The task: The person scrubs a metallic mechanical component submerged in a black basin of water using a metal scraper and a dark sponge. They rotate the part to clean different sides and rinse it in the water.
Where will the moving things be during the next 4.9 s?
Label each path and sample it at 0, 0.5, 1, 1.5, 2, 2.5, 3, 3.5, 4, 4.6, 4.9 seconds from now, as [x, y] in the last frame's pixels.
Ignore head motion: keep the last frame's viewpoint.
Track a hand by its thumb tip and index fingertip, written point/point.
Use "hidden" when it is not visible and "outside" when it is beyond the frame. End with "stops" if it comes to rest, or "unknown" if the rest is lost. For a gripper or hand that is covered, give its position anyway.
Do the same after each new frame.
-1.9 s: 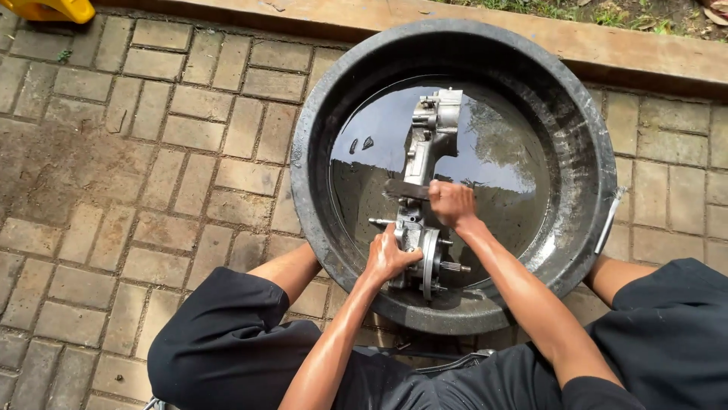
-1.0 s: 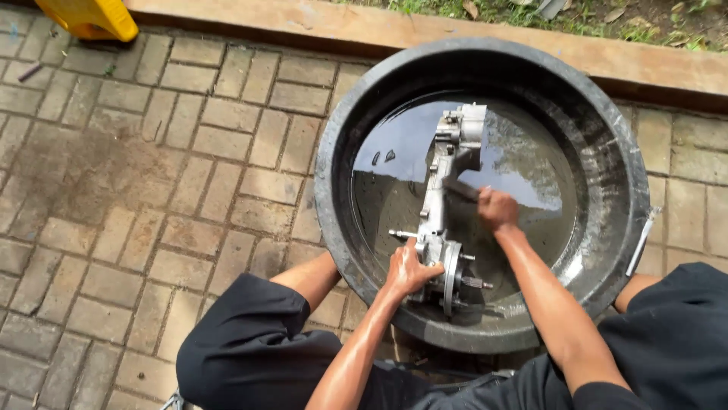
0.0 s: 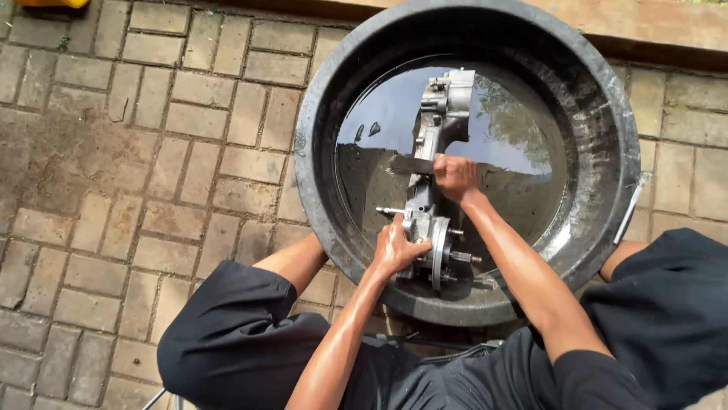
dark scrub brush: [415, 166] [442, 159] [460, 171] [446, 168] [435, 157] [448, 163] [448, 163] [435, 161] [451, 165] [410, 166] [475, 152]
silver metal engine casing: [423, 180] [424, 182] [424, 196] [424, 190] [423, 183] [424, 184] [420, 188] [422, 184] stops
left hand: [437, 244]/[412, 226] [439, 246]/[412, 228] [438, 257]/[414, 243] [437, 255]/[415, 239] [438, 248]/[413, 231] [437, 250]/[411, 234] [437, 250]/[411, 235] [437, 250]/[412, 233] stops
right hand: [438, 156]/[439, 172] [463, 154]/[461, 170] [483, 173]/[477, 189] [469, 166]/[467, 184] [460, 155]/[453, 168] [472, 163]/[464, 175] [473, 164]/[468, 181] [459, 158]/[458, 175] [476, 163]/[464, 184] [429, 160]/[433, 172] [501, 158]/[494, 178]

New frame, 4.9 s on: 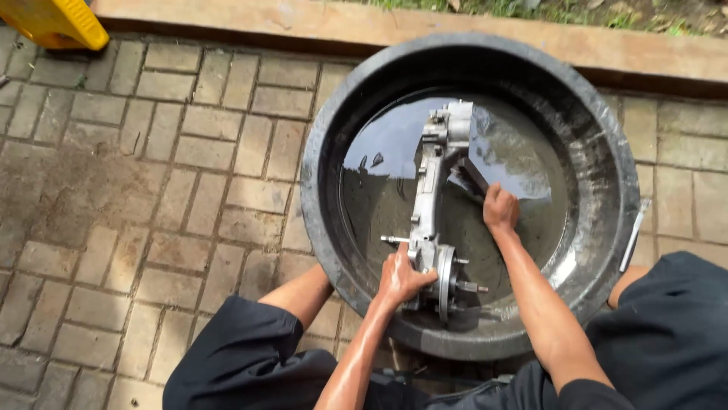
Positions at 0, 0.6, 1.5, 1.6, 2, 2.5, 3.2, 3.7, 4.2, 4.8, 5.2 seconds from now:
dark scrub brush: [473, 177] [443, 182] [445, 193] [436, 186] [442, 190] [457, 188] [429, 180] [451, 181] [487, 167] [438, 190] [442, 187]
left hand: [444, 273]/[417, 255] [438, 274]/[413, 259] [443, 278]/[416, 262] [440, 271]/[411, 255] [438, 276]/[411, 259] [438, 277]/[410, 259] [439, 275]/[411, 258] [441, 276]/[413, 258] [438, 270]/[412, 253] [435, 235]/[402, 220] [427, 238]/[401, 222]
right hand: [498, 183]/[492, 202] [467, 184]/[458, 193] [466, 191]/[470, 208] [459, 182]/[461, 198] [466, 185]/[460, 202] [478, 188]/[476, 206] [452, 175]/[447, 191] [473, 181]/[470, 199] [505, 172]/[495, 192] [447, 217]/[436, 187] [450, 215]/[441, 186]

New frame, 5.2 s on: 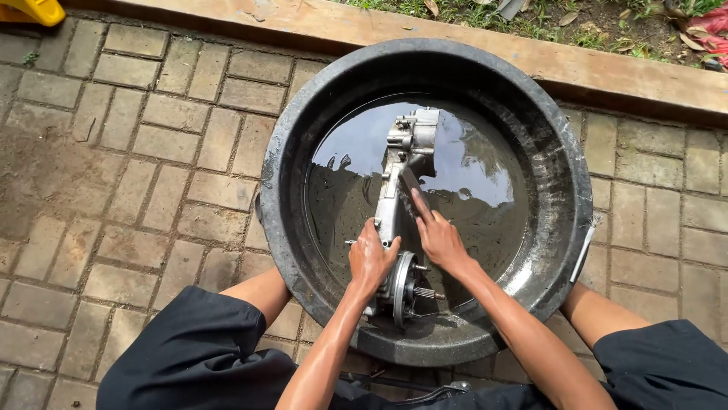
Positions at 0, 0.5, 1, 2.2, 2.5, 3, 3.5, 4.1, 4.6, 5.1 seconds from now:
dark scrub brush: [414, 191] [407, 168] [411, 175] [471, 189] [450, 198] [466, 214] [457, 209] [454, 221] [451, 205] [442, 197]
right hand: [421, 219]/[413, 189] [410, 196]/[402, 168] [412, 202]/[404, 172] [470, 210]/[472, 180] [458, 217]/[456, 195] [464, 231]/[471, 208] [469, 226]/[467, 206] [467, 234]/[463, 217] [463, 225]/[462, 203] [451, 218]/[450, 196]

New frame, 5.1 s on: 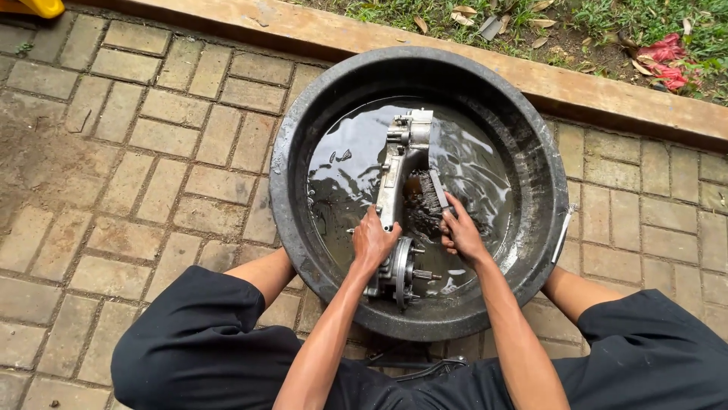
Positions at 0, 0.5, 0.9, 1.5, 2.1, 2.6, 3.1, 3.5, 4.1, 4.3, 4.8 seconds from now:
dark scrub brush: [437, 192] [432, 196] [411, 192] [415, 165] [408, 171] [409, 160] [412, 187] [409, 190] [415, 172] [414, 182] [404, 172]
right hand: [445, 211]/[444, 192] [443, 214]/[443, 196] [419, 214]/[415, 187] [414, 191]/[415, 160] [409, 197]/[406, 165] [411, 187]/[409, 156] [414, 211]/[409, 182] [412, 215]/[406, 187] [416, 198]/[413, 169] [418, 209]/[412, 179] [409, 197]/[403, 170]

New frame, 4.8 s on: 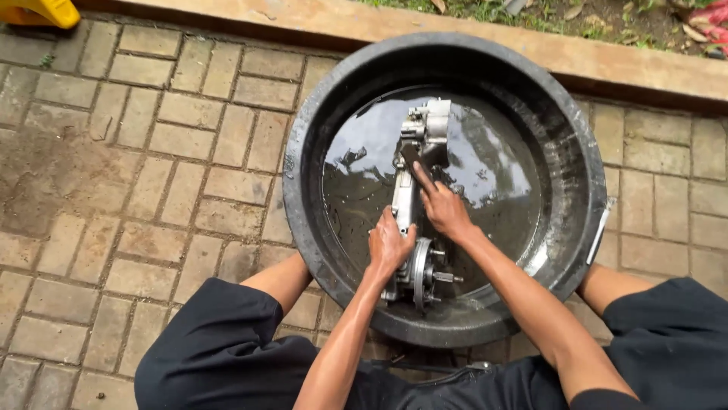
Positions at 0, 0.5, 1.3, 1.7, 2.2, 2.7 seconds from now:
dark scrub brush: [416, 167] [425, 168] [451, 177] [435, 171] [448, 163] [440, 182]
right hand: [422, 193]/[415, 165] [436, 181]/[437, 188] [471, 180]/[475, 196] [454, 170]/[462, 189] [468, 171]/[467, 189] [460, 185]/[463, 203]

